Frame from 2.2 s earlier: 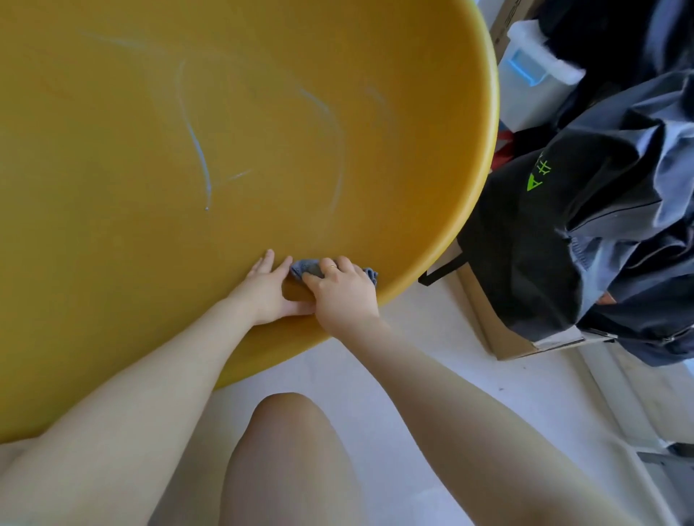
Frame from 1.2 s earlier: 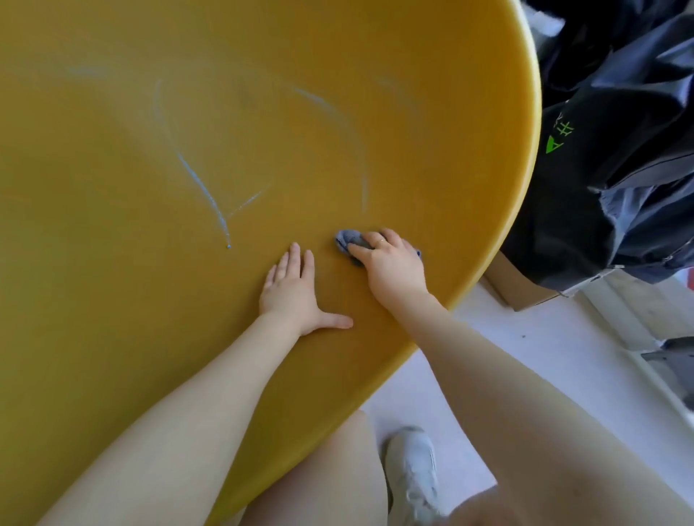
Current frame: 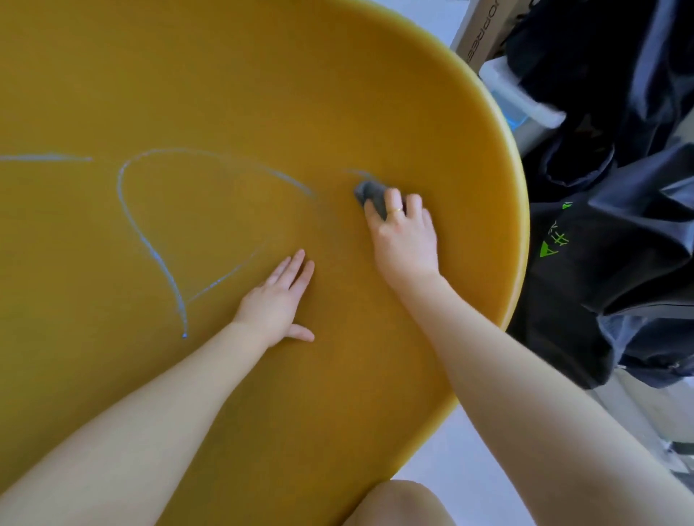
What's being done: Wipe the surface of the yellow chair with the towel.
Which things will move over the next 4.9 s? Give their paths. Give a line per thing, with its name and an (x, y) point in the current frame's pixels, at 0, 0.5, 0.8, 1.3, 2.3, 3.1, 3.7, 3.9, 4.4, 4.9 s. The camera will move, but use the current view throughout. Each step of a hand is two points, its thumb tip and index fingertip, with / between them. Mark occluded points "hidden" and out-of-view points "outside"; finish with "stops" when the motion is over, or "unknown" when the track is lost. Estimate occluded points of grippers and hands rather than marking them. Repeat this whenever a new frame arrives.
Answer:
blue-gray towel: (380, 200) (360, 217) (369, 141) (308, 274) (144, 347) (80, 365) (136, 308) (110, 353) (152, 181) (117, 355)
left hand: (318, 332)/(313, 253) (317, 333)/(312, 253) (317, 331)/(307, 252) (298, 340)/(283, 275) (137, 421)/(63, 346) (84, 436)/outside (111, 418)/(29, 340) (109, 388)/(38, 312) (126, 362)/(46, 275) (77, 406)/(46, 324)
right hand: (390, 226)/(377, 207) (368, 243)/(357, 232) (376, 170)/(363, 174) (314, 286)/(297, 262) (152, 380)/(144, 370) (69, 402)/(51, 381) (144, 336)/(124, 309) (105, 391)/(106, 376) (179, 209)/(136, 172) (128, 337)/(93, 339)

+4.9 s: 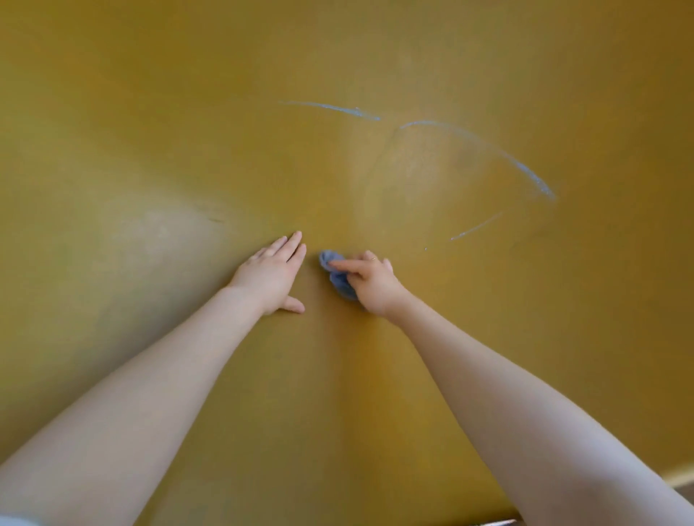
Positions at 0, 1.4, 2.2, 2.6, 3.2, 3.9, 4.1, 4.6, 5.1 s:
blue-gray towel: (340, 277) (330, 289) (400, 294) (368, 314) (374, 260) (350, 283) (329, 355) (317, 255) (390, 237)
left hand: (307, 303)/(306, 235) (322, 342)/(292, 256) (349, 314)/(334, 260) (351, 308)/(350, 296) (301, 322)/(284, 272) (285, 352)/(259, 269) (281, 348)/(260, 270) (289, 347)/(259, 253) (304, 335)/(279, 247)
right hand: (354, 266)/(328, 258) (322, 308)/(306, 279) (394, 290)/(395, 266) (375, 281)/(375, 291) (348, 279)/(350, 260) (356, 273)/(360, 287) (313, 360)/(303, 367) (291, 280)/(281, 243) (365, 254)/(370, 228)

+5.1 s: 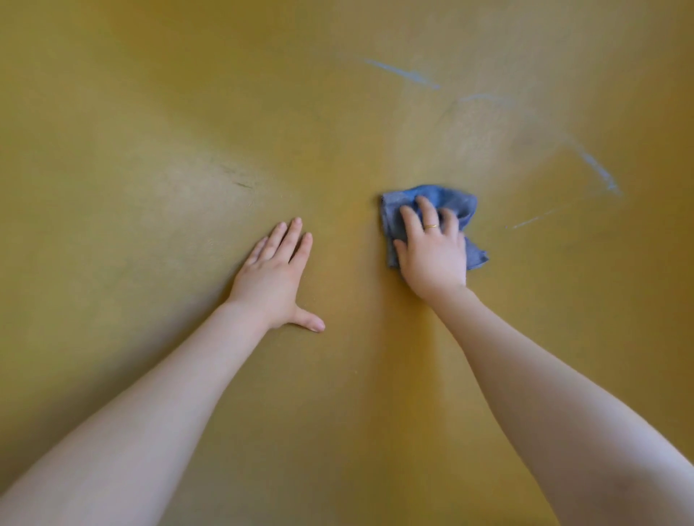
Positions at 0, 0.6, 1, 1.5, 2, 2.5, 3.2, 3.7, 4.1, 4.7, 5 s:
blue-gray towel: (429, 224) (411, 217) (396, 232) (373, 321) (372, 275) (439, 246) (351, 336) (497, 273) (421, 299) (658, 197) (501, 246)
left hand: (330, 322)/(310, 223) (329, 320)/(310, 221) (330, 319)/(309, 222) (347, 303)/(357, 275) (349, 288)/(369, 265) (341, 323)/(319, 237) (293, 288)/(306, 254) (356, 327)/(348, 270) (379, 341)/(363, 258) (462, 296)/(450, 201) (461, 297)/(450, 202)
right hand: (401, 240)/(407, 212) (394, 236)/(388, 214) (382, 256)/(379, 222) (380, 299)/(367, 273) (378, 278)/(366, 267) (447, 259)/(424, 233) (318, 369)/(312, 349) (486, 284)/(469, 255) (418, 316)/(396, 289) (651, 220)/(634, 198) (486, 263)/(481, 228)

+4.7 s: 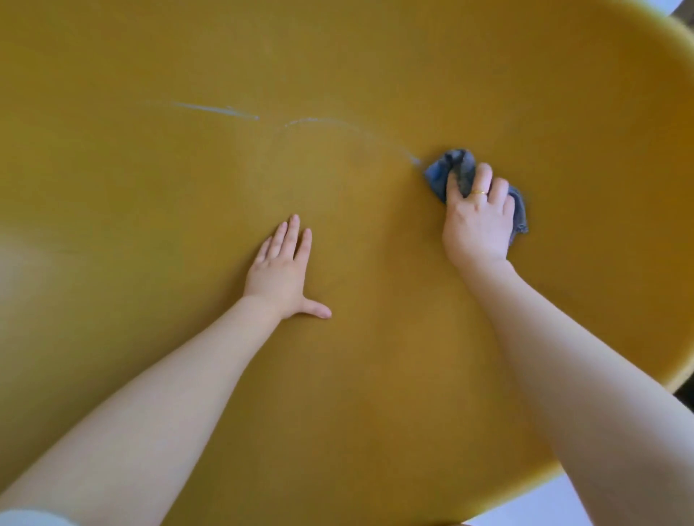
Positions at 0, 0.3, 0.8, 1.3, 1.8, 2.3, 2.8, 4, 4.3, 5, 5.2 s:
blue-gray towel: (472, 187) (362, 254) (462, 154) (341, 214) (373, 120) (317, 127) (248, 106) (107, 305) (311, 224) (265, 391) (262, 481)
left hand: (335, 310)/(306, 221) (334, 311)/(306, 222) (335, 310)/(307, 219) (304, 302)/(279, 220) (258, 273)/(200, 180) (256, 274)/(199, 180) (137, 280)/(56, 174) (50, 364)/outside (179, 424)/(168, 310) (178, 463)/(182, 378) (168, 515)/(178, 426)
right hand: (466, 209)/(460, 189) (351, 272)/(342, 240) (455, 174)/(441, 147) (342, 224)/(321, 200) (376, 146)/(366, 121) (326, 155)/(305, 109) (249, 132)/(244, 80) (125, 312)/(72, 308) (329, 232)/(305, 217) (275, 388)/(229, 389) (267, 475)/(216, 484)

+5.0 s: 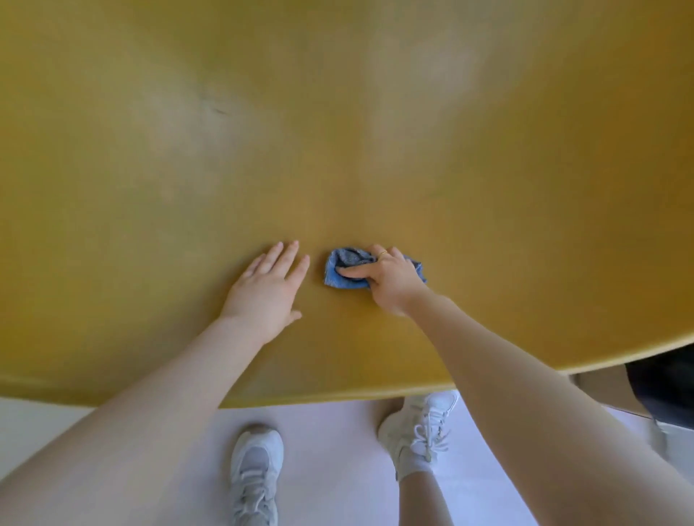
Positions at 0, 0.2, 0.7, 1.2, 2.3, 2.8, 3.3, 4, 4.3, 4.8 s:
blue-gray towel: (363, 269) (360, 328) (406, 291) (493, 183) (427, 148) (324, 153) (257, 140) (293, 119) (341, 145) (320, 163)
left hand: (304, 302)/(308, 243) (305, 331)/(311, 277) (339, 333)/(350, 281) (359, 286)/(353, 186) (319, 213)/(291, 133) (274, 206)/(216, 123) (172, 187)/(165, 120) (276, 123)/(271, 119) (334, 122)/(319, 117) (224, 159)/(191, 153)
right hand: (372, 269)/(334, 261) (365, 326)/(325, 323) (414, 296)/(397, 271) (494, 193)/(478, 159) (416, 167)/(428, 121) (334, 168)/(311, 146) (262, 161)/(246, 106) (311, 99)/(302, 100) (342, 117)/(334, 117) (388, 98)/(369, 130)

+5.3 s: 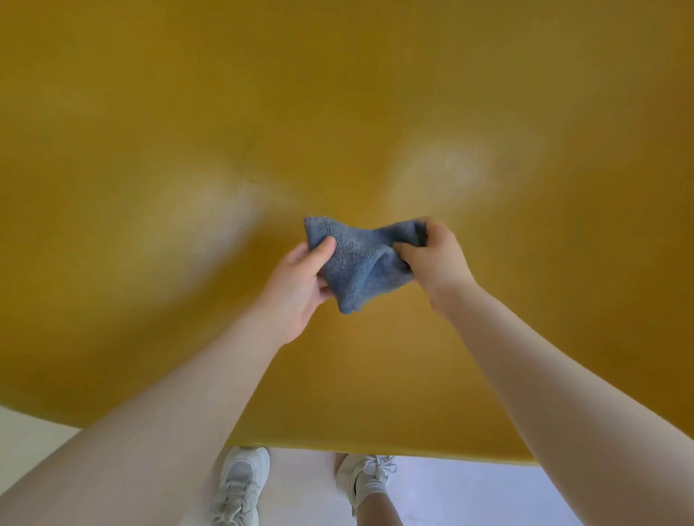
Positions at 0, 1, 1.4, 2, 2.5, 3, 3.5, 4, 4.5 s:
blue-gray towel: (362, 259) (300, 215) (329, 211) (415, 268) (342, 297) (429, 198) (394, 162) (259, 116) (256, 221)
left hand: (337, 238)/(353, 232) (256, 276)/(235, 199) (258, 277)/(243, 203) (292, 291)/(293, 227) (291, 286)/(296, 224) (304, 248)/(275, 159) (277, 228)/(250, 140) (243, 201)/(188, 88) (220, 232)/(184, 129)
right hand: (392, 246)/(397, 224) (272, 250)/(262, 219) (283, 220)/(290, 186) (381, 275)/(381, 248) (320, 325)/(311, 299) (391, 194)/(416, 162) (354, 179)/(371, 135) (230, 145)/(214, 94) (236, 247)/(220, 211)

